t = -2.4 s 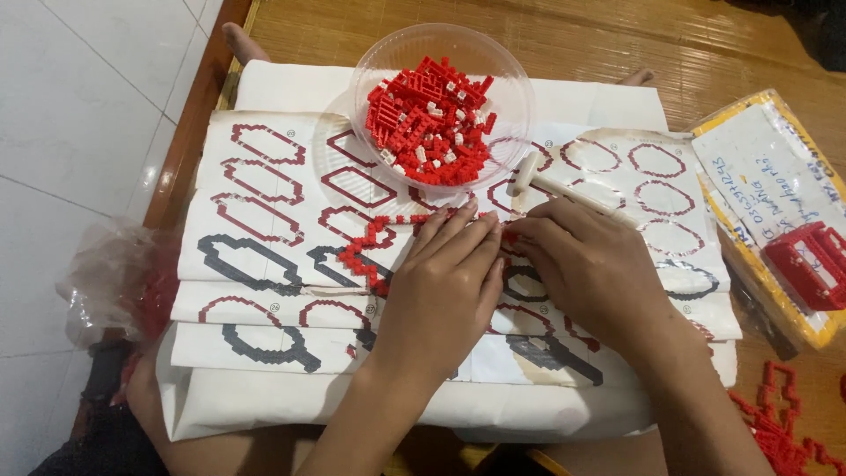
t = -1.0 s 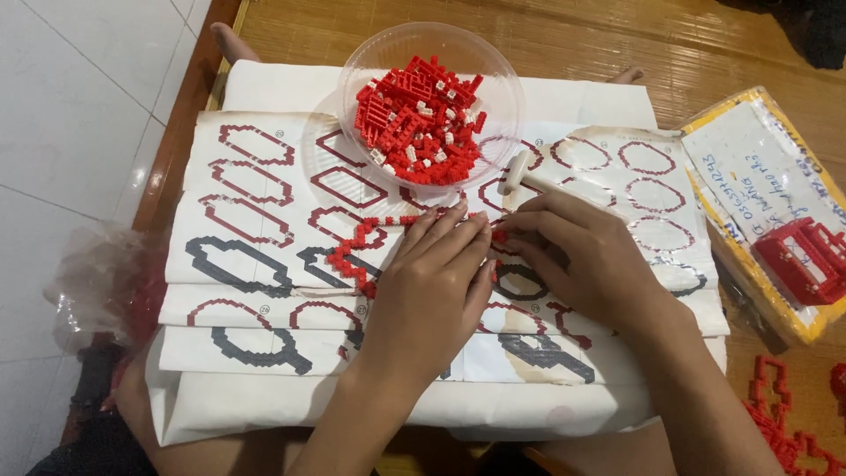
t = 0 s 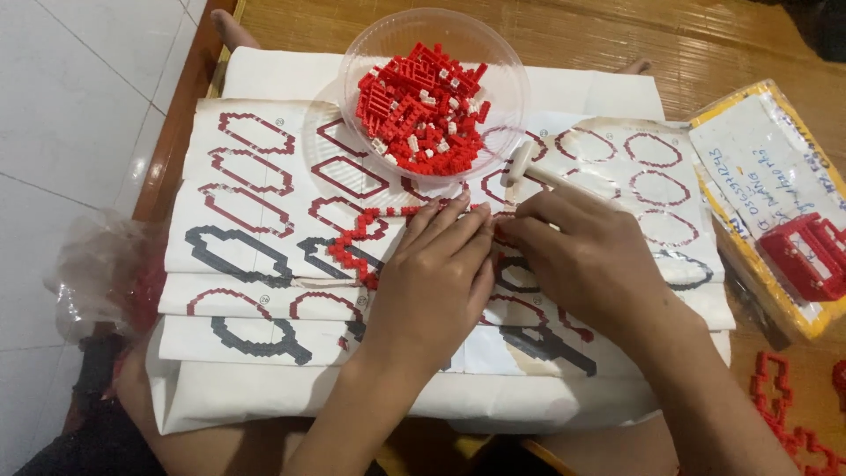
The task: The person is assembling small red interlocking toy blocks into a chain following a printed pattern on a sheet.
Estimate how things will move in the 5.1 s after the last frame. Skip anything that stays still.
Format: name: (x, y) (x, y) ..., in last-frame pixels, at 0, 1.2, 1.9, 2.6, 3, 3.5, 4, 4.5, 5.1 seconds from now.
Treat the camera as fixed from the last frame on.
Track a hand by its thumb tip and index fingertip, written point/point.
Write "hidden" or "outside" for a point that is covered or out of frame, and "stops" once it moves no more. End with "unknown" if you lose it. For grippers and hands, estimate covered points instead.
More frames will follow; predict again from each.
small white toy hammer: (555, 181) (555, 181) (555, 181) (555, 181) (555, 181) (555, 181) (555, 181) (555, 181) (551, 236)
left hand: (488, 256)/(496, 223) (487, 277)/(486, 257) (479, 283)/(479, 258) (480, 284)/(478, 257) (478, 282)/(479, 257) (479, 283)/(480, 255) (472, 281)/(478, 259) (475, 283)/(480, 265) (495, 270)/(493, 210)
right hand: (520, 227)/(502, 231) (574, 246)/(560, 233) (507, 275)/(500, 257) (503, 264)/(497, 251) (507, 265)/(496, 251) (506, 263)/(495, 248) (509, 264)/(496, 250) (511, 260)/(504, 258) (563, 247)/(551, 232)

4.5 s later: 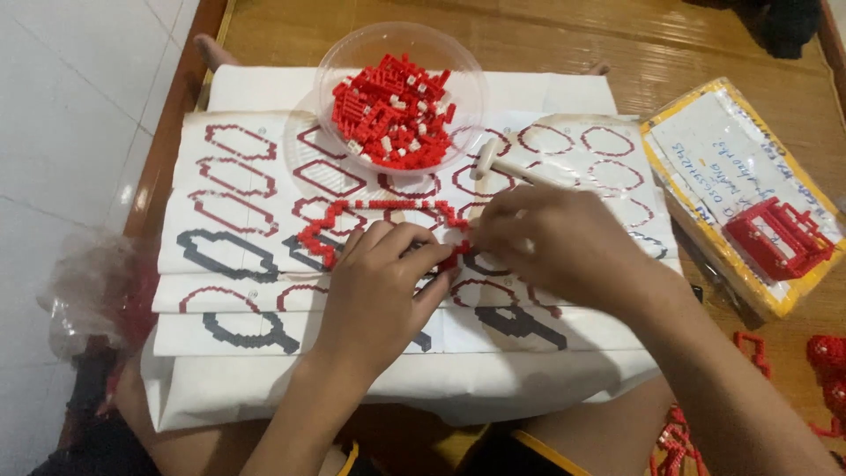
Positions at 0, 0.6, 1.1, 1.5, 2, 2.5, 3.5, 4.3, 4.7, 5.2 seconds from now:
small white toy hammer: (521, 175) (510, 219) (505, 221) (497, 213) (499, 207) (502, 188) (510, 165) stops
left hand: (445, 267)/(448, 250) (463, 255)/(459, 200) (462, 255)/(456, 203) (460, 255)/(454, 208) (463, 253)/(455, 205) (462, 255)/(453, 205) (417, 123)/(418, 110) (357, 121)/(362, 99) (358, 96)/(367, 76) (375, 89)/(385, 88)
right hand: (478, 244)/(472, 244) (522, 229)/(510, 215) (519, 236)/(509, 226) (513, 220)/(507, 219) (510, 224)/(500, 216) (519, 206)/(505, 192) (521, 173)/(518, 156) (408, 130)/(387, 131) (422, 95)/(413, 89) (417, 113)/(399, 108)

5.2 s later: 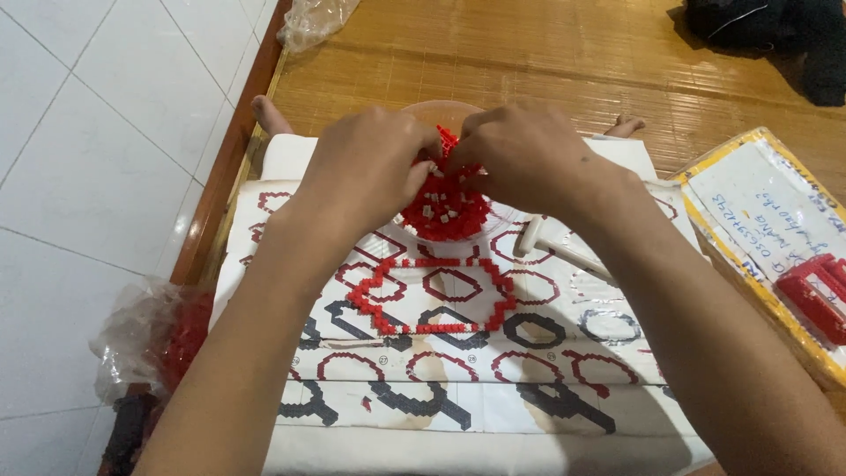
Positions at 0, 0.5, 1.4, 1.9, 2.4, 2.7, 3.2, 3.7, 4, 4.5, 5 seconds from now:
left hand: (425, 165)/(435, 162) (426, 174)/(434, 162) (508, 310)/(508, 280) (508, 311)/(513, 282) (508, 317)/(508, 308) stops
right hand: (463, 183)/(446, 177) (485, 170)/(484, 165) (531, 315)/(519, 283) (528, 307)/(522, 281) (532, 309)/(525, 286) (529, 309)/(524, 285) (529, 313)/(525, 291) (530, 311)/(523, 290) (533, 312)/(522, 291) (535, 310)/(523, 294) (528, 315)/(519, 295)

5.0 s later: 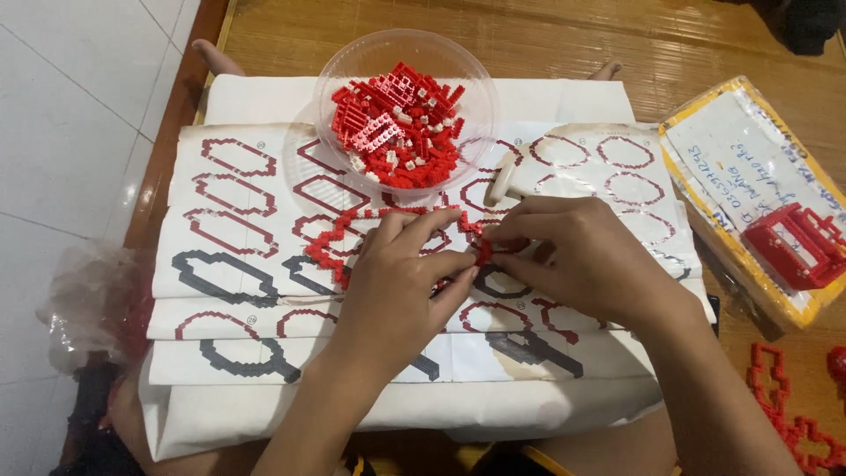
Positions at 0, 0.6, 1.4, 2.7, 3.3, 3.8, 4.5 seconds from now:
red and white ring of interlocking blocks: (397, 246) (397, 248) (396, 260) (402, 265) stops
left hand: (471, 269)/(476, 262) (471, 268)/(475, 261) (452, 241)/(462, 213) (467, 237)/(471, 223) stops
right hand: (494, 262)/(485, 242) (495, 262)/(487, 250) (478, 249)/(478, 230) (485, 265)/(481, 241) stops

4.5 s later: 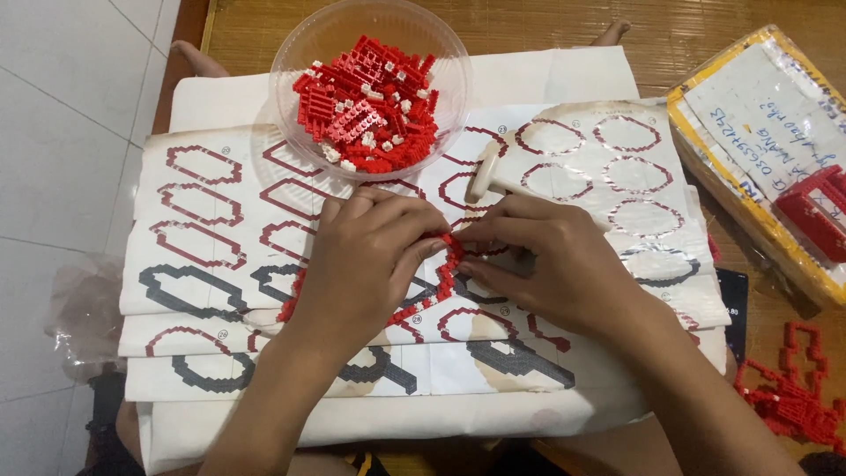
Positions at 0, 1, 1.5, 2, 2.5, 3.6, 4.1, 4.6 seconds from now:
red and white ring of interlocking blocks: (371, 275) (373, 275) (392, 269) (372, 260) stops
left hand: (439, 240)/(443, 228) (441, 240)/(444, 231) (473, 243)/(481, 232) (450, 245)/(459, 230) stops
right hand: (461, 270)/(455, 242) (460, 268)/(456, 237) (482, 288)/(496, 257) (462, 271)/(473, 236) stops

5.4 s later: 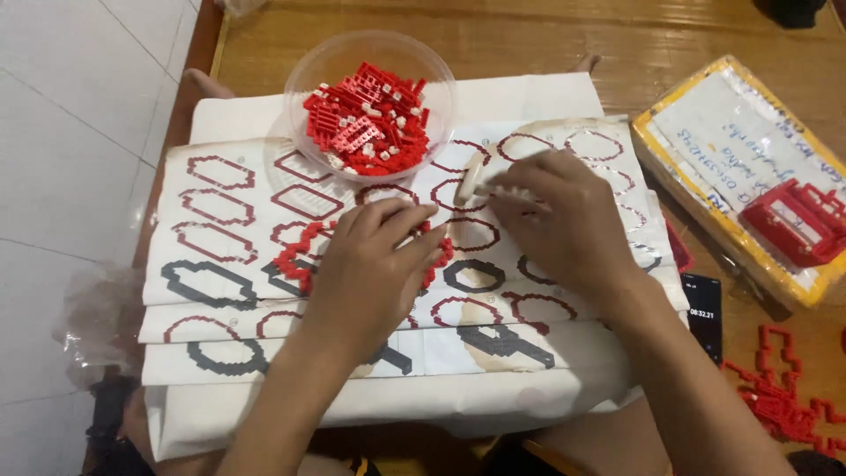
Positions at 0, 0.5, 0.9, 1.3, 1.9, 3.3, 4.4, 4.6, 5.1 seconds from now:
small white toy hammer: (502, 193) (476, 233) (462, 242) (461, 255) (472, 218) (510, 156) (479, 204) (483, 209) (486, 215)
left hand: (433, 252)/(445, 231) (424, 278)/(423, 228) (425, 279)/(422, 229) (425, 279)/(423, 228) (425, 278)/(417, 234) (397, 105)/(407, 104) (382, 104)/(375, 102) (388, 173)/(389, 167) (395, 253)/(397, 249)
right hand: (493, 200)/(491, 184) (481, 239)/(469, 225) (477, 252)/(455, 238) (479, 263)/(450, 250) (488, 227)/(465, 215) (497, 160)/(486, 146) (462, 201)/(460, 189) (470, 197)/(469, 190) (480, 226)/(483, 218)

